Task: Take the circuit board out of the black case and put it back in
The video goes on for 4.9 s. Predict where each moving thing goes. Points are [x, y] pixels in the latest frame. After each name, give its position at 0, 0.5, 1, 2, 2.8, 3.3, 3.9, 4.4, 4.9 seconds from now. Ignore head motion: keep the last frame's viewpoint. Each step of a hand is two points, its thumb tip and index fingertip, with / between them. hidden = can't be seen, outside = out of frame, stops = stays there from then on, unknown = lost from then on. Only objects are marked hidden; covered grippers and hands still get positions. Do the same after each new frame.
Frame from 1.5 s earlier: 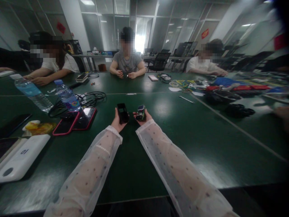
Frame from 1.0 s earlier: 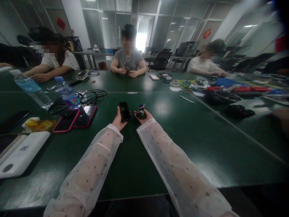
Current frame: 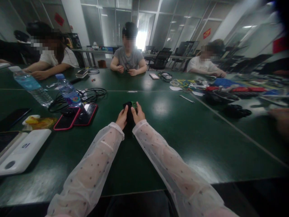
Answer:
black plastic case: [128, 112] [126, 112] [127, 112] [127, 113] [126, 112] [133, 109] [135, 109] [134, 103] [121, 110]
green circuit board with small screen: [133, 108] [126, 109] [127, 109] [126, 110] [126, 109] [132, 112] [139, 114] [139, 112] [144, 110]
left hand: [127, 105]/[131, 108] [122, 104]/[129, 108] [130, 111]/[131, 109] [127, 106]/[128, 107] [124, 104]/[129, 107] [135, 110]/[132, 108] [138, 112]/[130, 103] [134, 106]/[128, 97] [117, 106]/[124, 107]
right hand: [132, 108]/[136, 102] [141, 107]/[138, 107] [143, 108]/[139, 108] [148, 107]/[142, 107] [149, 107]/[143, 106] [146, 107]/[140, 106] [139, 110]/[139, 105] [140, 111]/[140, 105] [144, 109]/[142, 106]

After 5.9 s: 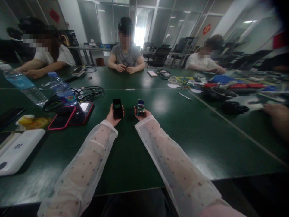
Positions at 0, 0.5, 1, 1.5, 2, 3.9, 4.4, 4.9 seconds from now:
black plastic case: [118, 109] [122, 109] [123, 110] [122, 111] [121, 111] [133, 109] [133, 107] [124, 102]
green circuit board with small screen: [140, 108] [139, 108] [130, 107] [121, 108] [121, 108] hidden [137, 113] [133, 110]
left hand: [113, 104]/[122, 105] [117, 104]/[123, 106] [121, 104]/[127, 105] [117, 106]/[124, 106] [123, 108]/[125, 106] [138, 114]/[131, 104] [133, 109]/[131, 102] [121, 103]/[120, 99]
right hand: [141, 108]/[138, 105] [141, 106]/[140, 104] [132, 104]/[135, 99] [138, 102]/[136, 101] [146, 107]/[141, 105] [138, 105]/[132, 105] [137, 107]/[136, 105] [136, 108]/[135, 105]

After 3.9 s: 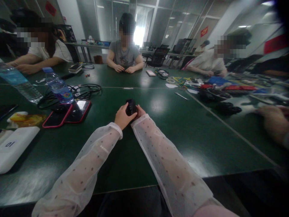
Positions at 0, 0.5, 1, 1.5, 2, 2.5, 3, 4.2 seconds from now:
black plastic case: [131, 107] [131, 105] [122, 100] [124, 105] [124, 106] [120, 105] [120, 106] [124, 106]
green circuit board with small screen: hidden [135, 112] [131, 108] [136, 108] [135, 108] [136, 109] [139, 109] [135, 104]
left hand: [136, 113]/[129, 103] [131, 108]/[129, 101] [119, 101]/[118, 97] [121, 106]/[121, 104] [123, 103]/[125, 106] [119, 102]/[123, 105] [119, 102]/[123, 105] [123, 106]/[124, 107]
right hand: [136, 104]/[130, 104] [135, 106]/[134, 104] [134, 107]/[133, 103] [137, 106]/[134, 104] [136, 107]/[132, 104] [137, 107]/[131, 104] [138, 107]/[132, 103] [136, 101]/[135, 101]

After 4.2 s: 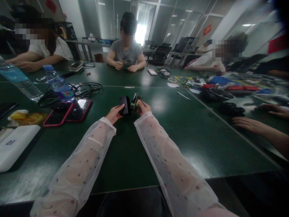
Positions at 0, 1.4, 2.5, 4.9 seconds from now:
black plastic case: [126, 105] [123, 105] [122, 106] [131, 105]
green circuit board with small screen: [136, 103] [123, 103] [122, 104] hidden
left hand: [125, 105]/[125, 106] [124, 104]/[127, 104] [124, 105]/[125, 105] [132, 112]/[130, 101]
right hand: [137, 100]/[137, 100] [137, 102]/[134, 104] [141, 103]/[136, 104] [136, 104]/[129, 103]

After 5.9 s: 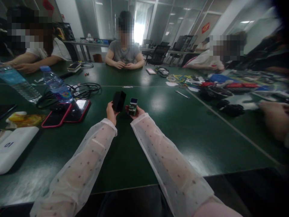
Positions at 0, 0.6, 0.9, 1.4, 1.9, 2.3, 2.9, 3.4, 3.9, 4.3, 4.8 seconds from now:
black plastic case: [119, 101] [116, 101] [117, 101] [116, 104] [119, 107] [122, 109] [122, 110] [121, 109] [122, 109] [125, 107] [126, 107]
green circuit board with small screen: [133, 107] [134, 106] [134, 106] [134, 107] [136, 104] [128, 105] [123, 108] [122, 107] [124, 107] hidden hidden
left hand: [112, 102]/[115, 102] [111, 103]/[115, 103] [111, 100]/[116, 103] [117, 103]/[119, 102] [110, 99]/[120, 102] [116, 100]/[128, 104] [116, 101]/[127, 105] [115, 101]/[125, 104] [118, 102]/[125, 104] [118, 101]/[125, 104] [116, 101]/[123, 105]
right hand: [136, 105]/[131, 103] [136, 106]/[131, 103] [136, 105]/[131, 103] [136, 106]/[132, 104] [138, 101]/[135, 101] [129, 102]/[133, 95] [127, 102]/[130, 97] [143, 104]/[137, 103] [136, 102]/[133, 101] [122, 114]/[126, 103] [127, 110]/[130, 103]

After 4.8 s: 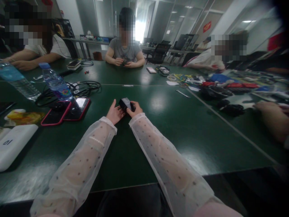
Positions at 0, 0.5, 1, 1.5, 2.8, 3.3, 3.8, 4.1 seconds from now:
black plastic case: [126, 105] [125, 108] [122, 107] [127, 107] [139, 101] stops
left hand: [116, 100]/[124, 104] [119, 100]/[124, 104] [115, 99]/[122, 102] [118, 103]/[123, 102] [119, 104]/[122, 102] stops
right hand: [127, 109]/[130, 102] [128, 105]/[127, 105] [122, 115]/[124, 102] [128, 113]/[130, 103] [140, 106]/[144, 98] stops

